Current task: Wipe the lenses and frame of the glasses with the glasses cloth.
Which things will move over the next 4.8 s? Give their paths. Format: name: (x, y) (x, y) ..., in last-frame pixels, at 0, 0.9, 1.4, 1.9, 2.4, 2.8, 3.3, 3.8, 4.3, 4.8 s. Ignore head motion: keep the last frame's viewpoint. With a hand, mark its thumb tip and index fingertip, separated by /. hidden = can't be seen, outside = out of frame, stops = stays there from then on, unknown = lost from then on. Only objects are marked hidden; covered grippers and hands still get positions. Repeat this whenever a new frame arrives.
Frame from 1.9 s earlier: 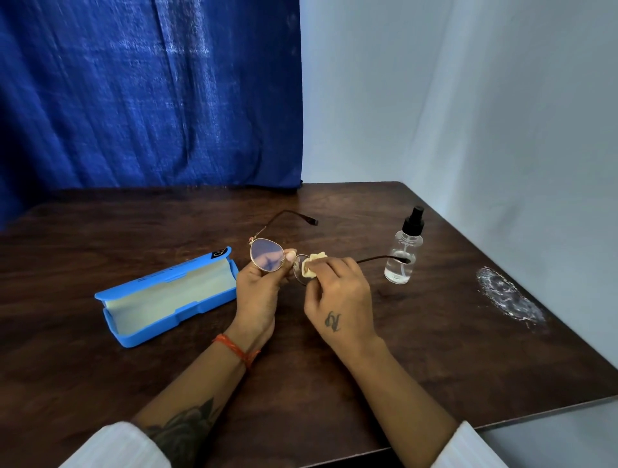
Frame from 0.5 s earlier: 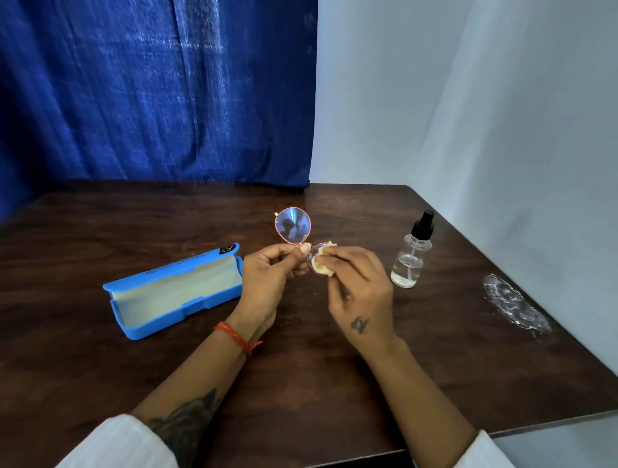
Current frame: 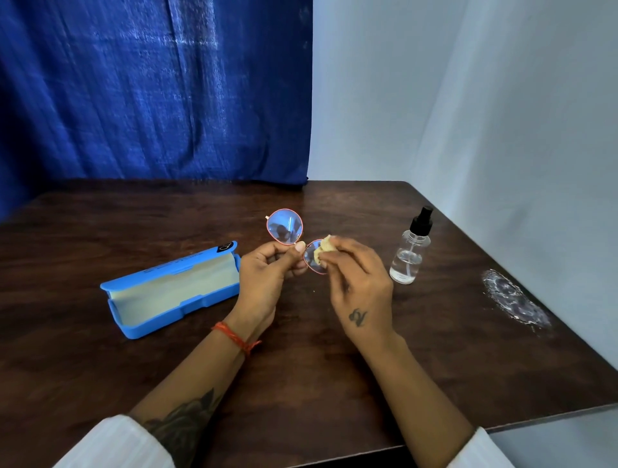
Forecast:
pale yellow glasses cloth: (324, 250) (309, 262) (306, 256) (317, 246) (331, 247) (319, 265) (307, 264) (308, 255) (321, 249) (336, 247)
right hand: (337, 257)/(328, 247) (330, 271)/(310, 261) (328, 267)/(309, 251) (331, 258)/(323, 244) (339, 258)/(334, 245) (334, 271)/(324, 270) (323, 273)/(312, 268) (325, 265)/(314, 252) (335, 263)/(324, 248) (347, 258)/(337, 248)

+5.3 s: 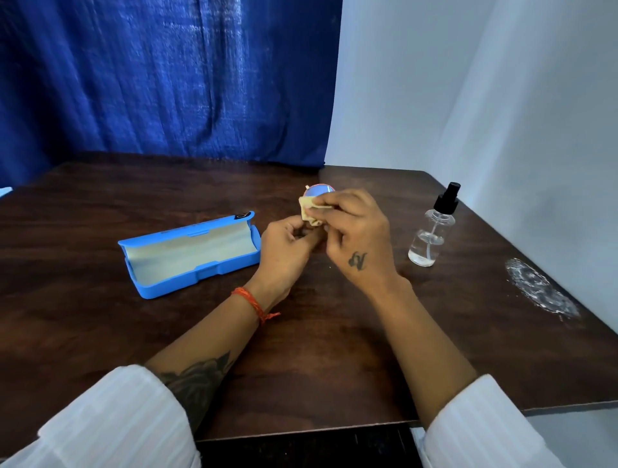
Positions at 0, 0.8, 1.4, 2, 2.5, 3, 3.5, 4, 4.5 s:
pink metal-rimmed glasses: (320, 212) (332, 231) (330, 234) (327, 232) (329, 233) (331, 233) (328, 232) (326, 230) (318, 208)
pale yellow glasses cloth: (310, 209) (324, 218) (324, 218) (314, 218) (320, 201) (334, 196) (332, 216) (315, 213) (332, 216)
left hand: (325, 228)/(331, 225) (332, 232)/(334, 232) (328, 234)/(335, 227) (326, 231)/(331, 222) (328, 232)/(335, 229) (329, 231)/(333, 230) (328, 231)/(334, 222) (325, 229)/(330, 218) (316, 211)/(324, 204)
right hand: (336, 219)/(314, 205) (341, 225)/(328, 219) (343, 222)/(329, 221) (337, 223)/(318, 216) (338, 218)/(320, 203) (356, 210)/(340, 186) (349, 220)/(338, 218) (337, 220)/(320, 211) (341, 222)/(331, 210)

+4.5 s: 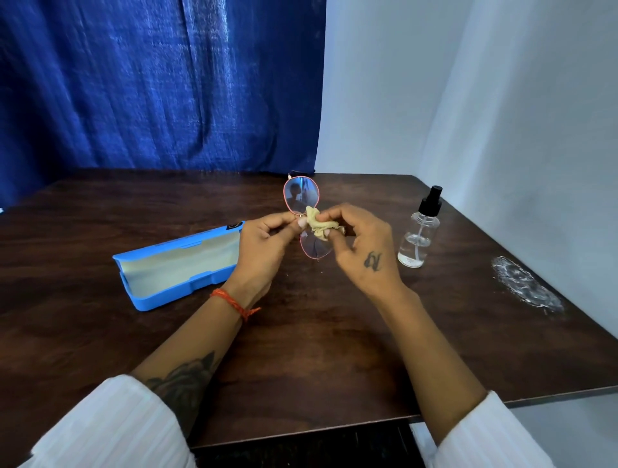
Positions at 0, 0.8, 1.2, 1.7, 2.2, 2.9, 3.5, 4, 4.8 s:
pink metal-rimmed glasses: (307, 216) (320, 224) (318, 219) (304, 206) (292, 204) (287, 202) (310, 232) (304, 225) (298, 216)
pale yellow glasses cloth: (321, 223) (327, 170) (334, 196) (361, 232) (322, 243) (392, 244) (320, 188) (363, 211) (371, 265)
left hand: (305, 219)/(313, 212) (316, 225)/(320, 220) (313, 222)/(317, 212) (299, 212)/(309, 211) (285, 206)/(294, 204) (279, 209)/(286, 201) (307, 233)/(311, 235) (299, 230)/(303, 230) (292, 217)/(298, 219)
right hand: (330, 229)/(319, 217) (345, 176)/(318, 158) (331, 205)/(328, 185) (367, 242)/(362, 217) (332, 249)/(329, 233) (402, 260)/(394, 237) (335, 196)/(330, 183) (368, 213)/(370, 204) (367, 276)/(374, 262)

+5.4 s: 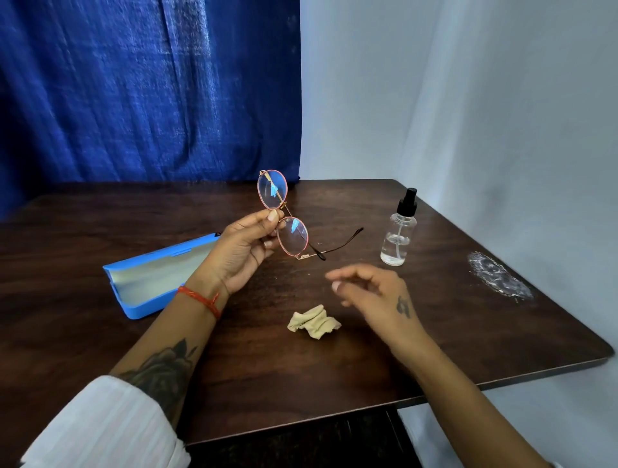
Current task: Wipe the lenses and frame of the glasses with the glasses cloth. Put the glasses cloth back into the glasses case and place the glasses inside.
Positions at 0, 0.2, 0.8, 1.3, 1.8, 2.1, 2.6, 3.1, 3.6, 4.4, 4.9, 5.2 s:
pink metal-rimmed glasses: (284, 214) (293, 216) (315, 234) (322, 247) (319, 246) (324, 258) (318, 275) (317, 277) (294, 281) stops
blue glasses case: (166, 276) (166, 276) (166, 276) (166, 276) (166, 276) (166, 276) (166, 276) (166, 276) (166, 276) (184, 270) (182, 270) (184, 275)
left hand: (277, 218)/(286, 218) (284, 222)/(296, 219) (276, 209)/(297, 221) (295, 252)/(298, 243) (294, 251)/(299, 244) (286, 270)/(297, 271) (291, 291)/(298, 284) (289, 303)/(301, 284) (273, 305)/(274, 268) (165, 299)/(132, 226) (158, 298)/(134, 229) (159, 300)/(137, 234)
right hand: (332, 283)/(326, 275) (328, 247)/(318, 257) (359, 229)/(361, 215) (356, 235)/(352, 229) (349, 247)/(344, 249) (351, 264)/(353, 270) (357, 285)/(358, 287) (359, 293)/(355, 288) (305, 268)/(304, 240) (196, 230)/(194, 233) (258, 235)/(254, 218) (307, 317)/(302, 297)

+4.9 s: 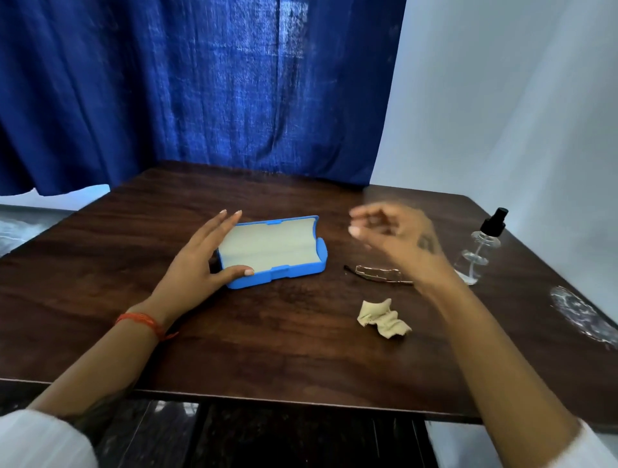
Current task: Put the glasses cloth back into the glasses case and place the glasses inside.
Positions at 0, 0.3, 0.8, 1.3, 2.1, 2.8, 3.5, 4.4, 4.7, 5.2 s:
pink metal-rimmed glasses: (382, 275) (382, 275) (382, 275) (382, 275) (382, 275) (382, 275) (382, 275) (388, 274) (384, 274) (349, 249)
pale yellow glasses cloth: (383, 318) (380, 318) (350, 290) (314, 301) (275, 250) (268, 259) (265, 258) (275, 259) stops
left hand: (251, 271)/(240, 209) (252, 273)/(242, 213) (310, 273)/(302, 239) (318, 306)/(325, 301) (246, 248)/(235, 241) (243, 262)/(243, 249) (264, 266)/(259, 232) (261, 268)/(249, 211) (260, 269)/(249, 213) (267, 277)/(251, 212)
right hand: (349, 231)/(348, 214) (379, 316)/(375, 297) (361, 275)/(365, 273) (317, 290)/(324, 275) (307, 243)/(311, 238) (283, 266)/(284, 256) (271, 295)/(266, 257) (395, 288)/(398, 290) (397, 293)/(403, 292) (360, 254)/(362, 255)

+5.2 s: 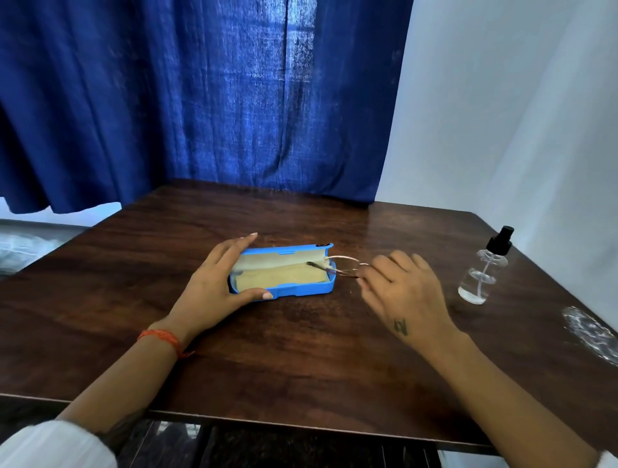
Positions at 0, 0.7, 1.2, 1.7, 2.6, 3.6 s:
pink metal-rimmed glasses: (352, 267) (274, 277) (283, 280) (285, 278) hidden hidden
blue glasses case: (283, 271) (279, 269) (283, 270) (282, 273) (286, 277) (389, 276)
left hand: (271, 294)/(256, 230) (271, 296)/(255, 230) (268, 296)/(256, 232) (269, 283)/(264, 245) (259, 292)/(264, 264) (358, 286)/(348, 253)
right hand: (364, 272)/(366, 273) (298, 287)/(287, 283) (275, 322)/(275, 272) (318, 243)/(321, 220) (314, 270)/(323, 250) (417, 287)/(426, 263)

